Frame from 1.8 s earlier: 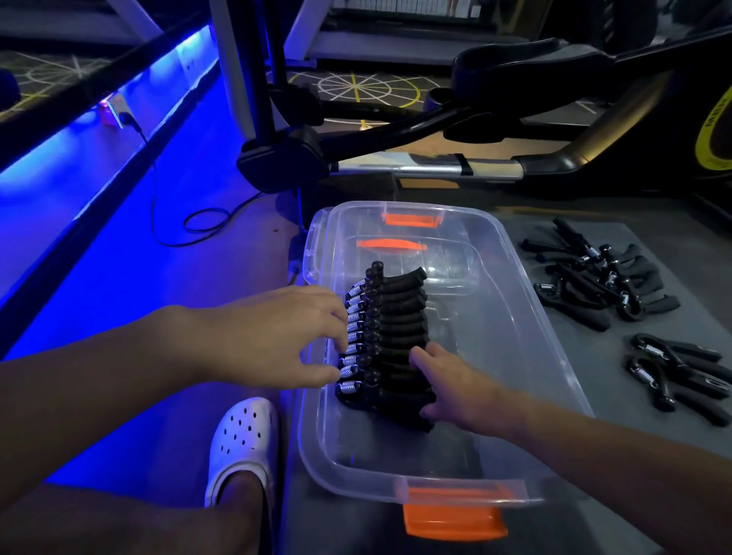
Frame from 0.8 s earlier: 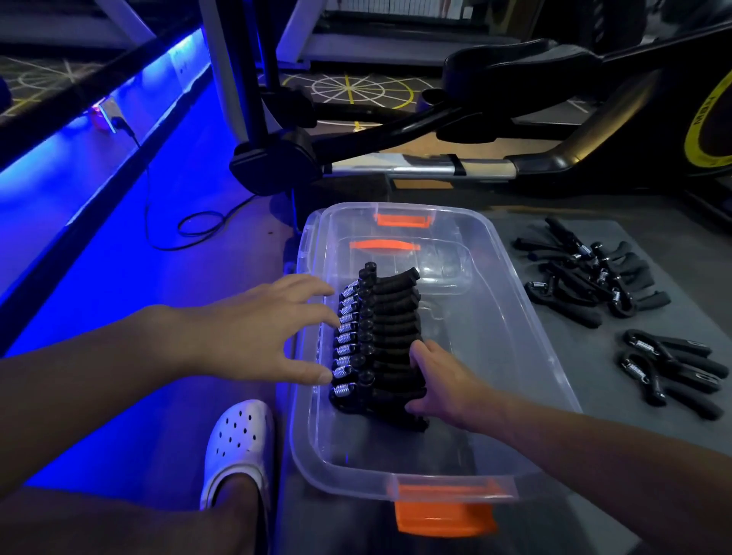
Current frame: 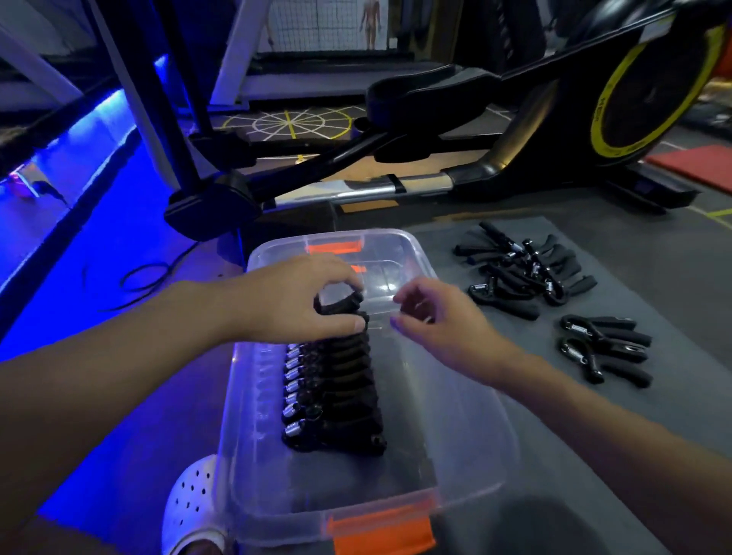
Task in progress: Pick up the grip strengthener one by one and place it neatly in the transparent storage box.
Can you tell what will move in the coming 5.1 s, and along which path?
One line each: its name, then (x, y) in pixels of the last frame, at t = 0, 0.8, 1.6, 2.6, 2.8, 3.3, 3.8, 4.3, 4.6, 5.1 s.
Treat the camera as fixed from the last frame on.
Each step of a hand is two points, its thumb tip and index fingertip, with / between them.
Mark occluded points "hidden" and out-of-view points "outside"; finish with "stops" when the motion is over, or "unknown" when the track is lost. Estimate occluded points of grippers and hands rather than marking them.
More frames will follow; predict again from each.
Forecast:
black grip strengthener: (602, 364) (602, 360) (584, 377) (551, 352) (525, 305) (441, 245) (348, 285) (324, 326) (336, 366) (334, 424)
left hand: (366, 322)/(366, 295) (503, 364)/(491, 326) (507, 365)/(493, 337) (498, 357)/(494, 329) (482, 334)/(484, 299) (413, 273)/(416, 247) (327, 281)/(332, 274) (301, 305)/(306, 305) (310, 348)/(317, 341) (292, 372)/(294, 367)
right hand: (389, 320)/(394, 306) (575, 368)/(615, 358) (567, 399)/(585, 377) (555, 372)/(569, 348) (529, 322)/(544, 293) (438, 266)/(446, 253) (374, 290)/(370, 286) (374, 323)/(354, 303) (384, 364)/(370, 347) (365, 416)/(356, 396)

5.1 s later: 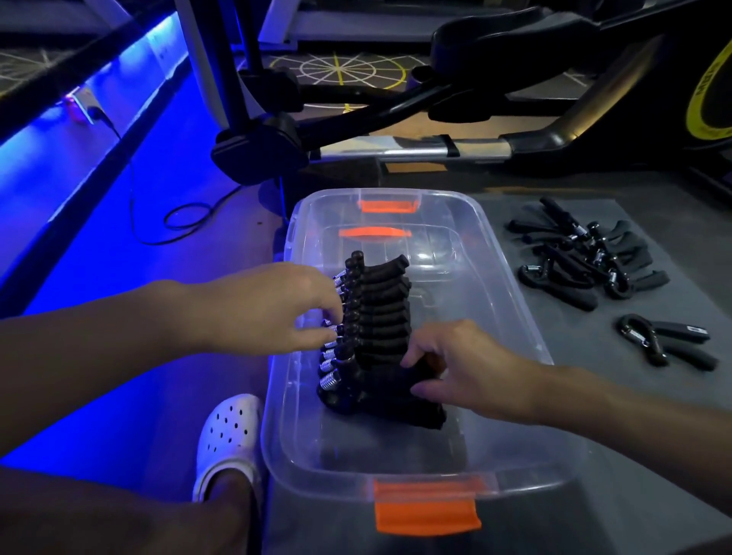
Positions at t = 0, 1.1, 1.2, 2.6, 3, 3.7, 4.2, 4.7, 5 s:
black grip strengthener: (377, 389) (370, 413) (371, 412) (364, 411) (363, 409) (366, 413) stops
left hand: (342, 331)/(342, 326) (309, 347)/(321, 341) (309, 346)/(322, 342) (306, 342)/(324, 342) (307, 344)/(326, 340) (328, 321)/(343, 293) (476, 269)/(478, 251) (554, 308)/(529, 276) (552, 304)/(534, 277)
right hand: (409, 385)/(402, 364) (418, 407)/(417, 396) (421, 408)/(420, 399) (364, 424)/(386, 378) (361, 423)/(385, 376) (371, 415)/(378, 354) (521, 288)/(533, 273) (588, 326)/(603, 319) (574, 307)/(579, 299)

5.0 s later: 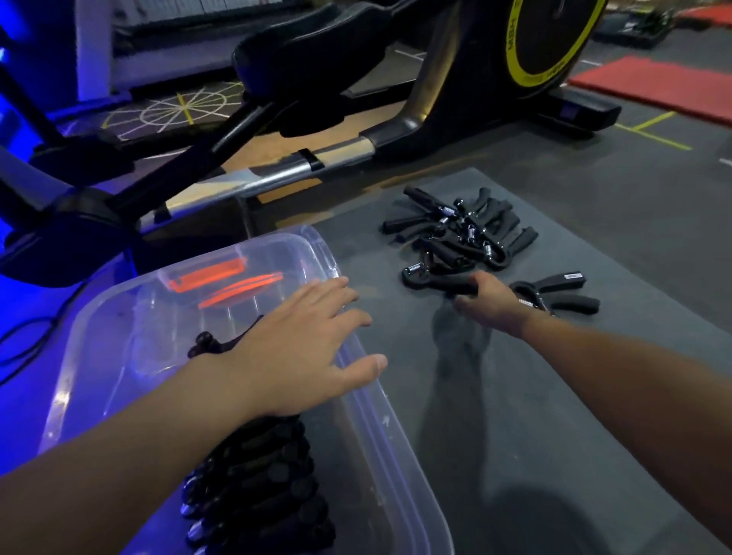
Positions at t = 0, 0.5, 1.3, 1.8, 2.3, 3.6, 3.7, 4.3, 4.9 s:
black grip strengthener: (438, 279) (430, 299) (433, 330) (425, 301) (353, 257) (193, 516) (201, 524) outside outside
left hand: (383, 357)/(378, 311) (384, 358)/(379, 316) (385, 361)/(389, 316) (379, 347)/(380, 318) (260, 310)/(274, 262) (123, 534)/(132, 506) (127, 546)/(139, 515) outside outside
right hand: (456, 302)/(461, 288) (442, 325)/(444, 315) (441, 367)/(462, 321) (429, 340)/(449, 316) (382, 320)/(386, 228) (241, 494)/(213, 487) (239, 510)/(220, 503) outside/(251, 540) outside/(290, 551)

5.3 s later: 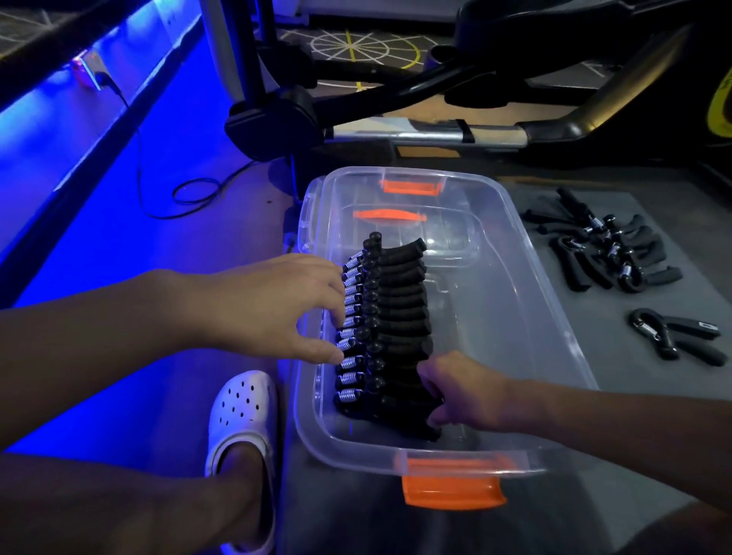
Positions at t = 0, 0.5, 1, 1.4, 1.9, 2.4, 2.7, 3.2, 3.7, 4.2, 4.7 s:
black grip strengthener: (674, 334) (674, 334) (674, 334) (674, 334) (677, 333) (650, 335) (603, 337) (562, 331) (559, 326) (615, 249) (544, 232)
left hand: (352, 361)/(352, 336) (352, 355)/(354, 324) (465, 268)/(450, 265) (605, 315)/(579, 284) (605, 326)/(570, 300) (612, 325)/(579, 301) (612, 325)/(574, 307) (608, 321)/(573, 308) (601, 312)/(566, 312) (578, 270)/(594, 236) (504, 249)/(508, 227)
right hand: (429, 420)/(439, 394) (424, 417)/(442, 391) (499, 309)/(528, 304) (619, 325)/(631, 329) (634, 349)/(659, 336) (616, 358)/(646, 319) (581, 365)/(603, 314) (573, 360)/(599, 322) (573, 349)/(596, 331) (631, 281)/(662, 245) (551, 268)/(564, 221)

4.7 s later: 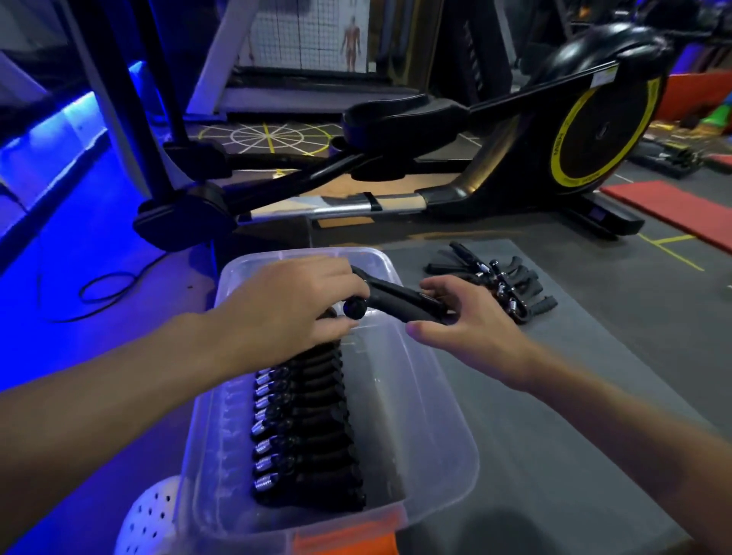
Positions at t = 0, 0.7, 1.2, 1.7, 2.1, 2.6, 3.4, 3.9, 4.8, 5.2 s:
black grip strengthener: (391, 300) (320, 365) (304, 445) (309, 492) (306, 507) stops
left hand: (356, 321)/(361, 301) (291, 354)/(287, 350) (257, 414)/(257, 401) (244, 433)/(246, 414) (237, 456)/(251, 416) (236, 457)/(250, 421) (226, 479)/(255, 411) (248, 435)/(265, 383) (436, 327)/(423, 307) (437, 324)/(422, 307)
right hand: (406, 327)/(414, 285) (350, 365)/(344, 350) (330, 434)/(333, 421) (325, 477)/(324, 459) (333, 512)/(330, 475) (356, 501)/(347, 477) (353, 510)/(340, 469) (336, 450)/(336, 424) (480, 321)/(484, 328) (468, 314)/(494, 305)

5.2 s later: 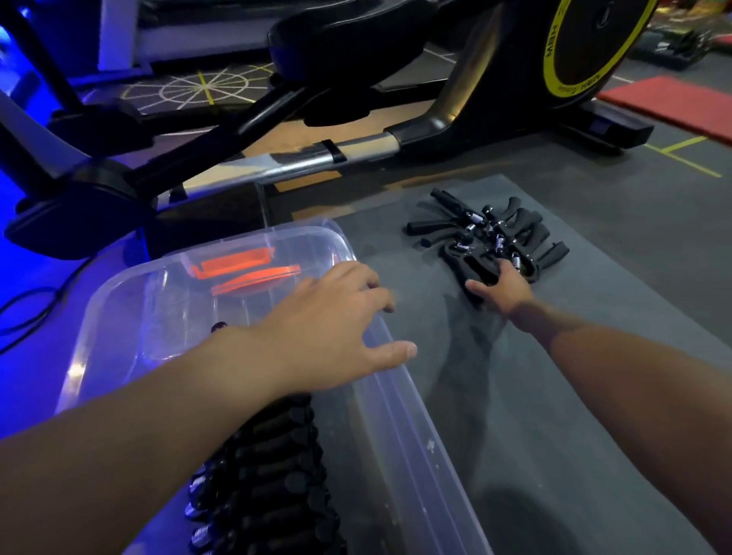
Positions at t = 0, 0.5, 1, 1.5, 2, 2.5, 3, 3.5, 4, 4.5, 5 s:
black grip strengthener: (469, 268) (468, 278) (455, 314) (438, 241) (313, 309) (218, 506) outside outside outside outside outside
left hand: (417, 346)/(396, 309) (415, 347)/(396, 317) (414, 347)/(397, 321) (361, 295)/(359, 281) (210, 308)/(215, 255) (152, 466)/(176, 426) outside outside outside outside outside
right hand: (462, 285)/(493, 266) (455, 300)/(486, 276) (445, 355)/(470, 304) (447, 307)/(466, 230) (394, 394)/(342, 238) (351, 540)/(221, 443) outside outside outside outside outside

